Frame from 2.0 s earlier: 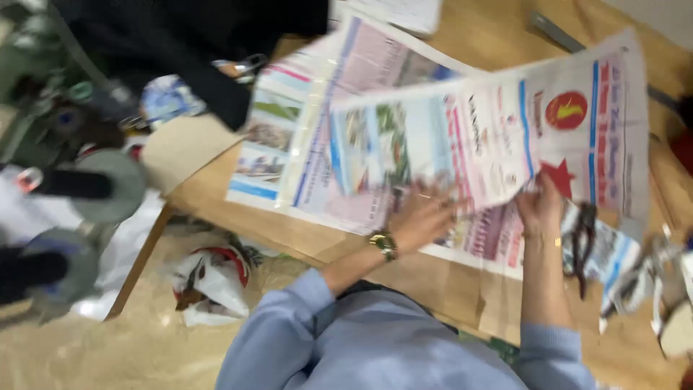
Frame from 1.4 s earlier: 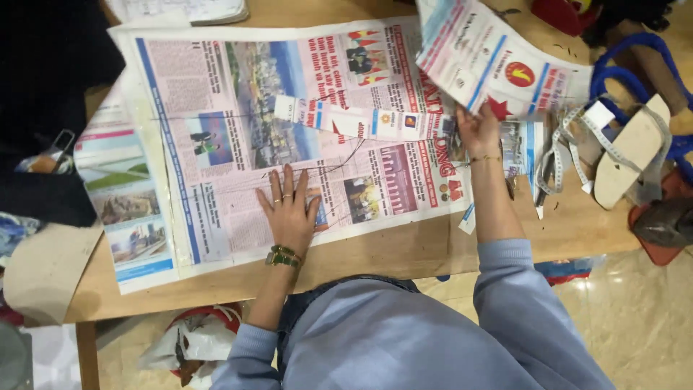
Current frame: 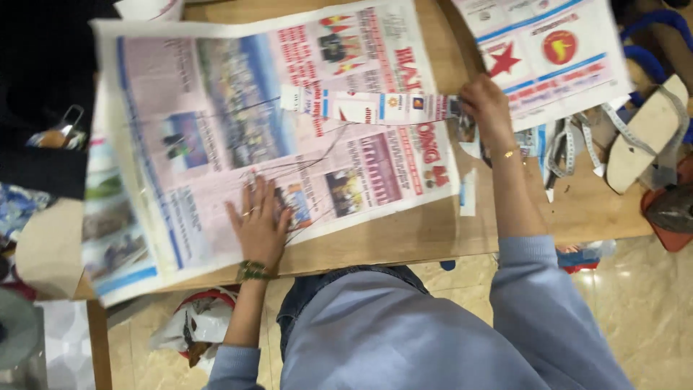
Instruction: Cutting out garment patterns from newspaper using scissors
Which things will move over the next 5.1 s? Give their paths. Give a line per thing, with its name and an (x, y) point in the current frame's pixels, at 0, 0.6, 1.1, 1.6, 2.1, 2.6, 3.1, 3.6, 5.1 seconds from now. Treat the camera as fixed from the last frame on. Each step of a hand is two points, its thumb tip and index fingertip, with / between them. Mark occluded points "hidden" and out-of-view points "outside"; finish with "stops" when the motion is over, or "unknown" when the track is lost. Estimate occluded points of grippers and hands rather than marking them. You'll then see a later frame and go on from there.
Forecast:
large newspaper sheet with drawn pattern lines: (265, 135) (271, 127) (273, 130) (268, 138) (279, 136) (284, 122) (327, 138) (323, 142) (316, 152)
newspaper pattern piece with red star logo: (536, 43) (550, 102) stops
large tailor's scissors: (472, 121) (538, 149) (551, 243) (486, 290) (232, 317) (238, 326) (294, 372) (276, 366) (239, 334)
long narrow newspaper offcut: (379, 107) (425, 122) (501, 146) (435, 144) stops
left hand: (292, 208)/(275, 182) (384, 148)/(398, 107) (448, 69)/(455, 54) (418, 163)/(429, 126) (203, 249)/(178, 221) (266, 255)/(258, 224) (259, 290)/(260, 261) (258, 288)/(267, 268) (249, 290)/(262, 280)
right hand: (471, 80)/(477, 75) (517, 171)/(542, 144) (531, 265)/(539, 239) (479, 307)/(466, 288) (300, 296)/(287, 290) (300, 307)/(294, 302) (345, 366)/(341, 330) (322, 362)/(327, 326) (287, 319)/(285, 294)

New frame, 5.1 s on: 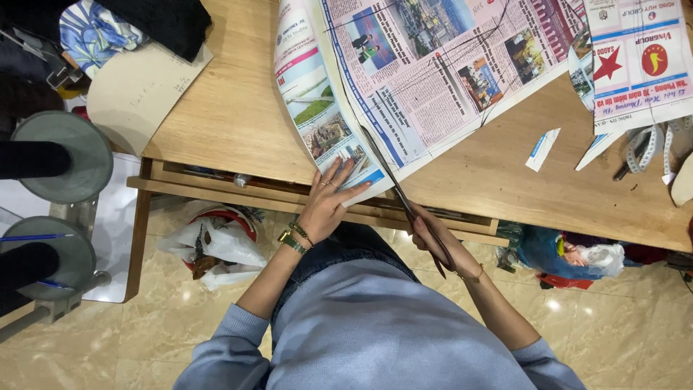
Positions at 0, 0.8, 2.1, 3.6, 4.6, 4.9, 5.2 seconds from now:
large newspaper sheet with drawn pattern lines: (433, 49) (423, 50) (407, 57) (409, 47) (404, 46) (401, 43) (381, 37)
large tailor's scissors: (408, 206) (403, 213) (391, 213) (347, 157) (337, 144) (343, 152) (400, 192)
left hand: (349, 198)/(369, 185) (354, 215)/(370, 194) (320, 112)/(318, 85) (307, 106)/(306, 84) (299, 104)/(300, 85) (312, 102)/(297, 72) (279, 62)/(287, 27)
right hand: (416, 214)/(398, 197) (409, 224)/(392, 209) (393, 220)/(377, 209) (335, 159)/(337, 149) (329, 144)/(341, 137) (343, 160)/(345, 148) (408, 208)/(383, 202)

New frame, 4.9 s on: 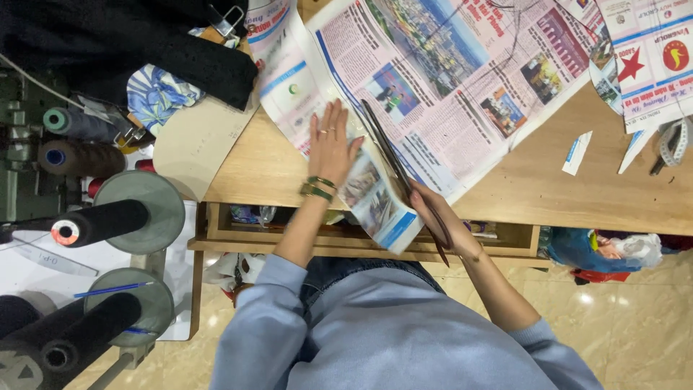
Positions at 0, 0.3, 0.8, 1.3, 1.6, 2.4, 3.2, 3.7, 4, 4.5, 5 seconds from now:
large newspaper sheet with drawn pattern lines: (439, 70) (420, 65) (430, 63) (469, 77) (448, 97) (411, 89) (418, 87) stops
large tailor's scissors: (406, 182) (470, 216) (583, 209) (637, 212) (614, 223) (612, 253) (588, 233) (588, 220) (584, 215) (599, 209) (578, 216)
left hand: (360, 135)/(344, 109) (328, 102)/(336, 71) (453, 185)/(443, 142) (502, 168)/(482, 130) (495, 183)/(479, 152) (531, 221)/(542, 199) (534, 218)/(549, 206) stops
right hand: (412, 191)/(405, 177) (484, 232)/(451, 226) (606, 221)/(560, 205) (666, 224)/(618, 206) (651, 234)/(594, 227) (648, 270)/(598, 252) (604, 245)/(578, 226) (603, 231)/(575, 211) (595, 224)/(571, 208) (617, 218)/(581, 200) (588, 225)/(564, 211)

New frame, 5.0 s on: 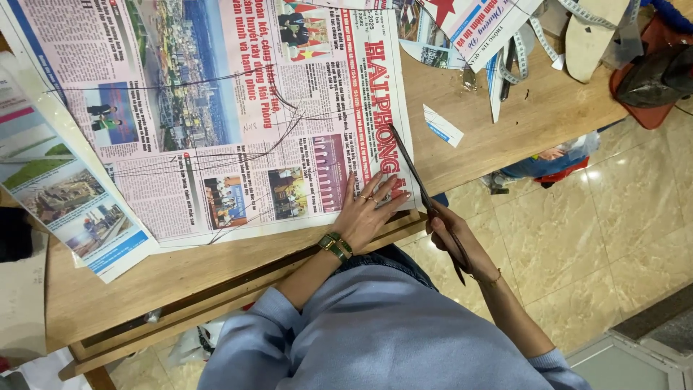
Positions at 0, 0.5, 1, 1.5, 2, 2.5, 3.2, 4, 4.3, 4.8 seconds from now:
large newspaper sheet with drawn pattern lines: (217, 108) (215, 106) (220, 107) (219, 108) (220, 109) (222, 110) (246, 131) (245, 127) (251, 98) (270, 71)
large tailor's scissors: (429, 204) (427, 198) (417, 181) (417, 181) (413, 170) (411, 172) (462, 126) (472, 90) (494, 42) (490, 35)
left hand: (393, 210)/(410, 195) (394, 210)/(409, 196) (395, 212)/(408, 197) (394, 212)/(408, 197) (394, 212)/(409, 196) (392, 210)/(406, 195) (405, 191)/(392, 169) (397, 127)/(361, 122) (414, 58)/(370, 54) (250, 139)/(225, 137)
right hand: (433, 214)/(420, 198) (431, 206)/(419, 191) (420, 187)/(403, 172) (417, 188)/(406, 174) (401, 173)/(397, 158) (402, 176)/(402, 163) (485, 122)/(452, 126) (513, 85)/(473, 89) (506, 68)/(502, 37) (497, 60)/(498, 15)

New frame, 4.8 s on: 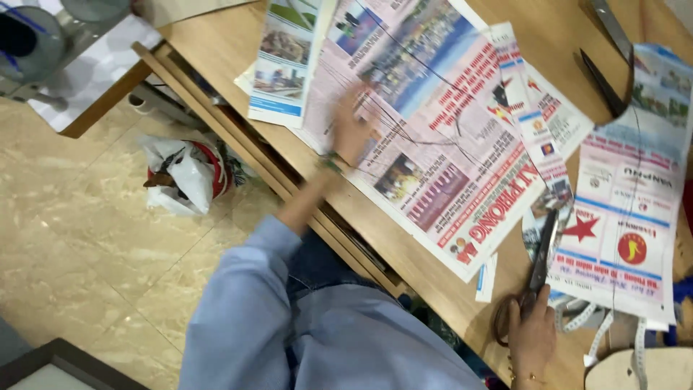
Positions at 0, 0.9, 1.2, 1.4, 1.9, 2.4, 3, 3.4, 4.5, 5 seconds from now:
large newspaper sheet with drawn pattern lines: (428, 114) (393, 91) (409, 106) (419, 87) (405, 90) (405, 90) (405, 90) (405, 90) (407, 90) (405, 111)
large tailor's scissors: (533, 284) (477, 326) (477, 326) (477, 326) (477, 326) (477, 326) (477, 326) (477, 326) (477, 326) (524, 314)
yellow-orange curved card template: hidden hidden hidden (489, 128) (499, 152) (495, 143) (487, 142) (484, 141) (512, 168) (589, 196)
right hand: (515, 300)/(550, 285) (386, 207)/(409, 176) (372, 231)/(398, 214) (406, 232)/(464, 244) (478, 218)/(493, 223) (490, 213)/(511, 213) (488, 215)/(507, 213) (490, 216)/(510, 212) (511, 226)/(521, 228) (500, 322)/(534, 325)

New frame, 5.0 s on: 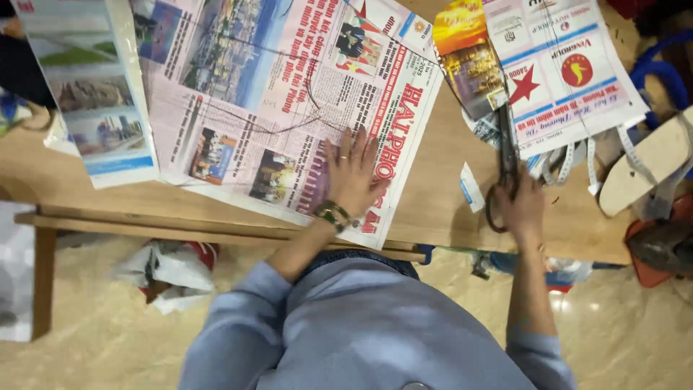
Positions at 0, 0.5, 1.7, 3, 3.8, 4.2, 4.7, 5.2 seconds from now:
large newspaper sheet with drawn pattern lines: (271, 92) (262, 107) (280, 115) stops
large tailor's scissors: (507, 168) (527, 156) (466, 158) (456, 158) (447, 164) (443, 165) (434, 169) (419, 175)
left hand: (390, 177)/(377, 139) (371, 167)/(360, 139) (379, 179)/(374, 151) (384, 181)/(375, 153) (387, 180)/(369, 152) (382, 181)/(366, 155) (373, 185)/(359, 158) (361, 193)/(354, 166)
right hand: (496, 186)/(524, 164) (521, 178)/(530, 151) (481, 148)/(463, 172) (465, 162)/(442, 148) (456, 163)/(432, 150) (457, 165)/(435, 157) (448, 167)/(424, 162) (433, 175)/(409, 171)

